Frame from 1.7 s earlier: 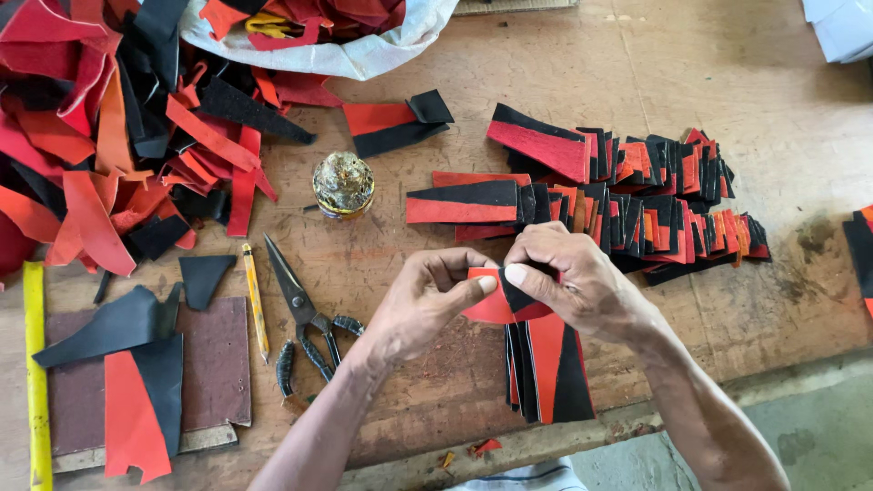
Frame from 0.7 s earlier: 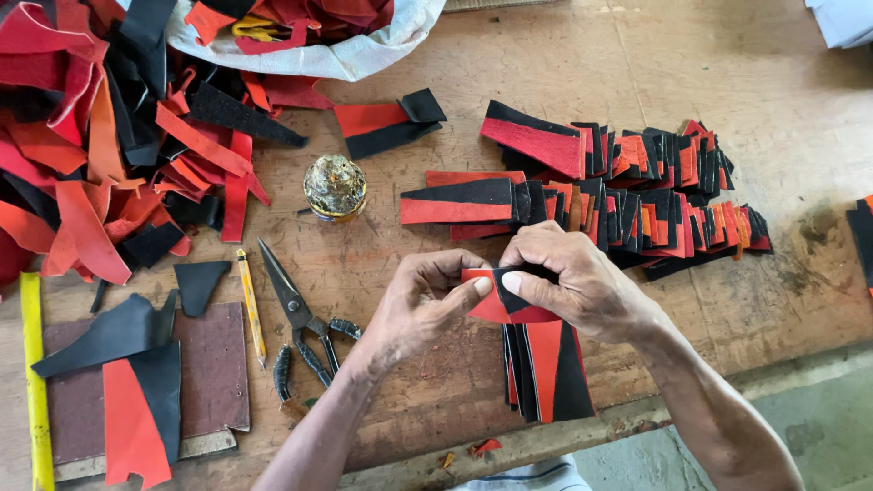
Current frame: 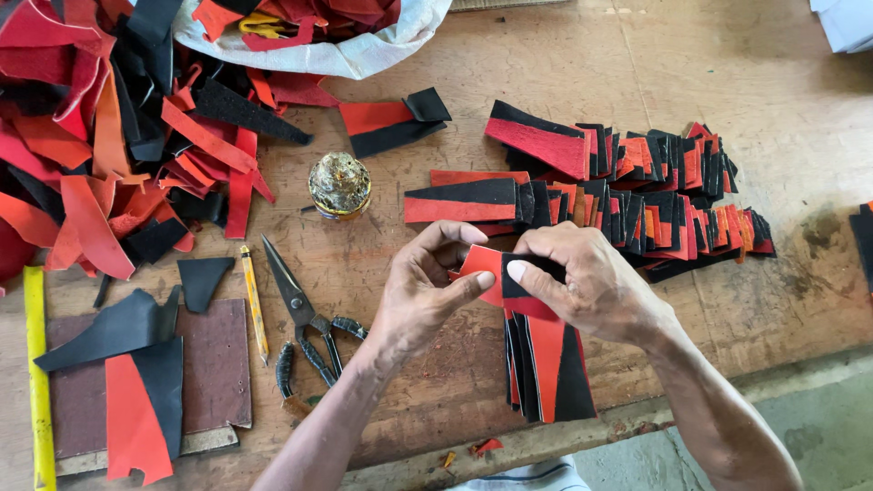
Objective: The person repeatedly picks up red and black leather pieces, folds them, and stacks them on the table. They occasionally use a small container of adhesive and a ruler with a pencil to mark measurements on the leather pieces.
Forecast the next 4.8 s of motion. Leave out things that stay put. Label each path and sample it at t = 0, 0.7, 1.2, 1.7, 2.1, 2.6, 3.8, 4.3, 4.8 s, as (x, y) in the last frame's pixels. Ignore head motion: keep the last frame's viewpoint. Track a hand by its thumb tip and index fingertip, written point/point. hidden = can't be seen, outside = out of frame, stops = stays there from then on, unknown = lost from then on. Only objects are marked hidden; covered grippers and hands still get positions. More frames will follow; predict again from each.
black and red leather panel with notched orange end: (517, 284) (515, 279) (523, 290) (513, 308) (520, 287) (508, 299) (607, 301) (550, 337) (550, 337)
left hand: (493, 279)/(483, 242) (490, 272)/(483, 234) (494, 274)/(499, 255) (498, 275)/(504, 257) (501, 278)/(497, 242) (482, 271)/(494, 273) (451, 243)/(470, 246) (486, 255)/(489, 244) (568, 164)/(606, 132)
right hand: (512, 271)/(522, 269) (512, 269)/(520, 269) (519, 267)/(518, 271) (504, 281)/(517, 282) (528, 270)/(521, 256) (528, 269)/(521, 260) (647, 284)/(643, 261) (576, 284)/(581, 267) (627, 167)/(627, 139)

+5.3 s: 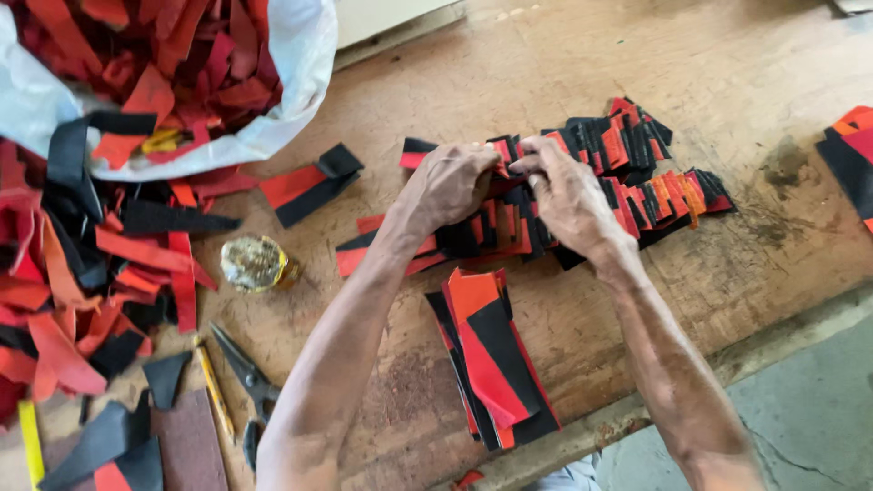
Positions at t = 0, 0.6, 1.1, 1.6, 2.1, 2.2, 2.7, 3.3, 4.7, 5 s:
crimson leather strip with black edge: (445, 160) (458, 211) (425, 348) (398, 371) (390, 347) (389, 356) (394, 361) (392, 362) (395, 357) (397, 355)
small orange-red leather patch: hidden (501, 159) (453, 294) (422, 331) (462, 290) (444, 298) (423, 312) (421, 315) (428, 311) (430, 309)
left hand: (485, 175)/(491, 169) (484, 155)/(486, 131) (430, 324)/(457, 267) (411, 315)/(421, 301) (389, 315)/(396, 292) (392, 323)/(401, 298) (390, 319)/(403, 300) (391, 319)/(402, 298) (381, 322)/(402, 295) (336, 295)/(402, 296)
right hand: (534, 180)/(526, 147) (554, 163)/(547, 136) (471, 326)/(434, 289) (462, 336)/(398, 330) (461, 295)/(457, 266) (437, 295)/(431, 274) (414, 308)/(404, 284) (412, 311)/(401, 288) (415, 305)/(409, 283) (416, 303)/(411, 283)

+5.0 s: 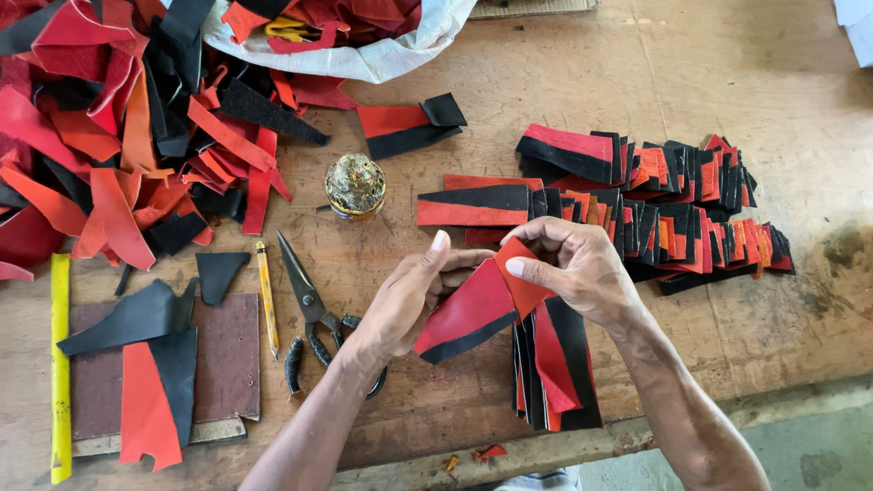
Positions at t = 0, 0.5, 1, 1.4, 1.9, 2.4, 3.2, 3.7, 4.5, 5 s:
crimson leather strip with black edge: (468, 314) (467, 318) (464, 319) (463, 321) (463, 327) (483, 331) (510, 296) (517, 282) (529, 302) (520, 296)
small orange-red leather patch: (522, 277) (520, 276) (515, 279) (519, 280) (519, 284) (522, 265) (461, 233) (457, 272) (475, 306) (470, 293)
left hand: (442, 236)/(493, 257) (483, 276)/(489, 263) (483, 281)/(488, 262) (486, 284)/(491, 268) (485, 285)/(489, 276) (486, 296)/(492, 255) (452, 258)/(453, 232) (468, 271)/(469, 258) (482, 274)/(491, 271) (485, 277)/(491, 265)
right hand: (513, 267)/(506, 247) (511, 267)/(505, 247) (507, 275)/(498, 259) (506, 272)/(504, 262) (504, 273)/(501, 265) (519, 246)/(505, 233) (502, 284)/(497, 258) (514, 275)/(508, 253) (508, 269)/(508, 272) (508, 272)/(509, 267)

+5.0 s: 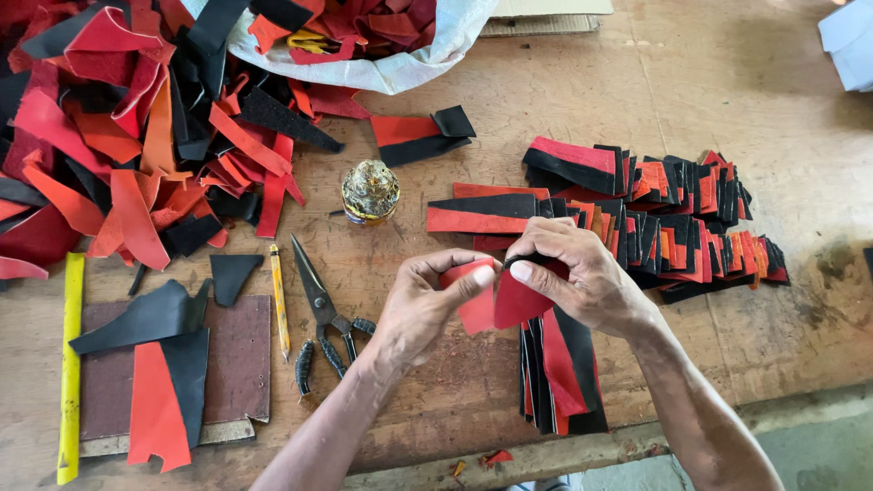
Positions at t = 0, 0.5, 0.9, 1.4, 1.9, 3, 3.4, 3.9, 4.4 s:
crimson leather strip with black edge: (524, 296) (523, 300) (522, 300) (521, 301) (532, 306) (529, 304) (534, 301) (548, 312) (542, 307)
small orange-red leather patch: (475, 295) (476, 303) (476, 302) (478, 303) (485, 310) (482, 305) (482, 300) (493, 307) (488, 304)
left hand: (489, 279)/(494, 268) (493, 284)/(497, 281) (495, 285)/(496, 281) (497, 286)/(495, 280) (501, 293)/(503, 291) (498, 288)/(498, 283) (499, 290)/(501, 278) (506, 309)/(492, 272) (506, 303)/(488, 272)
right hand: (513, 272)/(513, 268) (510, 280)/(517, 276) (508, 283)/(514, 277) (507, 284)/(512, 280) (520, 299)/(523, 288) (517, 289)/(518, 280) (519, 288)/(521, 281) (528, 317)/(527, 312) (522, 308)/(522, 298)

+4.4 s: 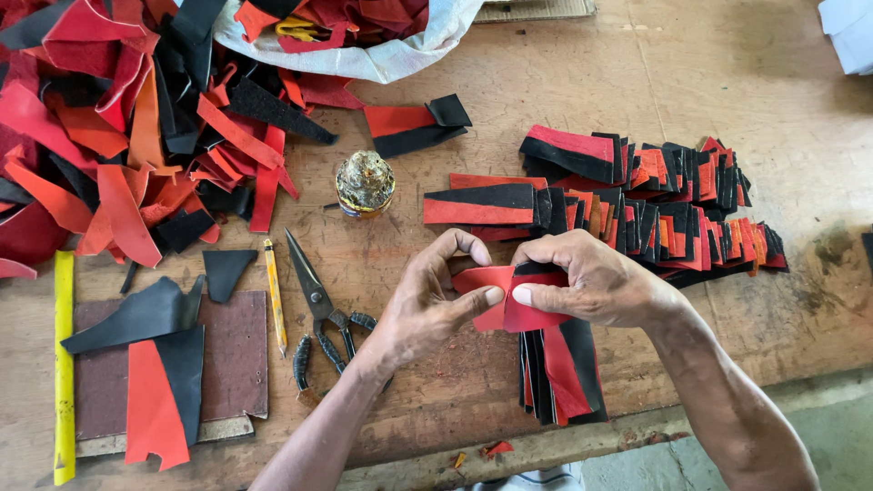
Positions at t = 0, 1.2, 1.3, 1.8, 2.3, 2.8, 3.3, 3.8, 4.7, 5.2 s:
small orange-red leather patch: (484, 296) (490, 293) (489, 296) (485, 293) (480, 289) (485, 274) (492, 283) (497, 286) (491, 277) (496, 278)
left hand: (503, 295)/(483, 264) (502, 307)/(489, 248) (504, 310)/(490, 252) (504, 304)/(486, 259) (499, 297)/(483, 251) (492, 281)/(497, 262) (496, 293)/(504, 275) (500, 296)/(509, 270) (502, 293)/(499, 265) (507, 303)/(512, 271)
right hand: (518, 300)/(518, 290) (528, 315)/(528, 303) (529, 318)/(526, 303) (523, 314)/(522, 306) (518, 304)/(518, 296) (516, 295)/(518, 282) (521, 317)/(529, 302) (526, 314)/(527, 306) (521, 300)/(521, 289) (520, 299)/(522, 292)

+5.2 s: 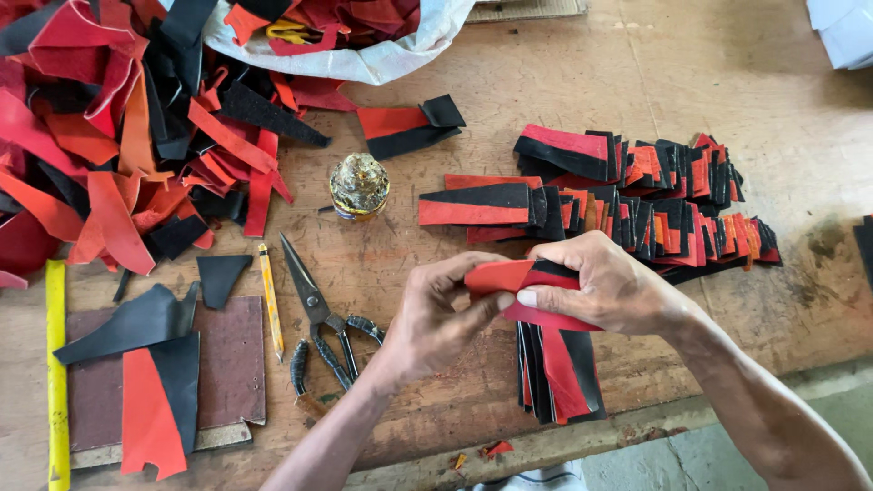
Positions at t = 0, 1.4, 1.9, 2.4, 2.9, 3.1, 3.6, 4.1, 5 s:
crimson leather strip with black edge: (551, 296) (530, 308) (489, 310) (484, 285) (485, 285) (484, 284) (496, 280) (505, 271) (473, 289)
small orange-red leather patch: (496, 278) (494, 236) (493, 231) (492, 212) (490, 212) (490, 212) (513, 198) (527, 192) (496, 219)
left hand: (508, 304)/(513, 271) (481, 270)/(471, 224) (474, 265)/(475, 225) (469, 267)/(477, 241) (418, 219)/(474, 230) (417, 216)/(476, 229) (468, 253)/(490, 236) (468, 250)/(497, 239) (453, 243)/(469, 234)
right hand: (521, 299)/(523, 292) (525, 299)/(515, 261) (522, 254)/(497, 246) (546, 208)/(515, 206) (546, 207)/(514, 206) (548, 207)/(515, 208) (528, 228)/(534, 186) (520, 225)/(522, 190) (507, 230)/(498, 203)

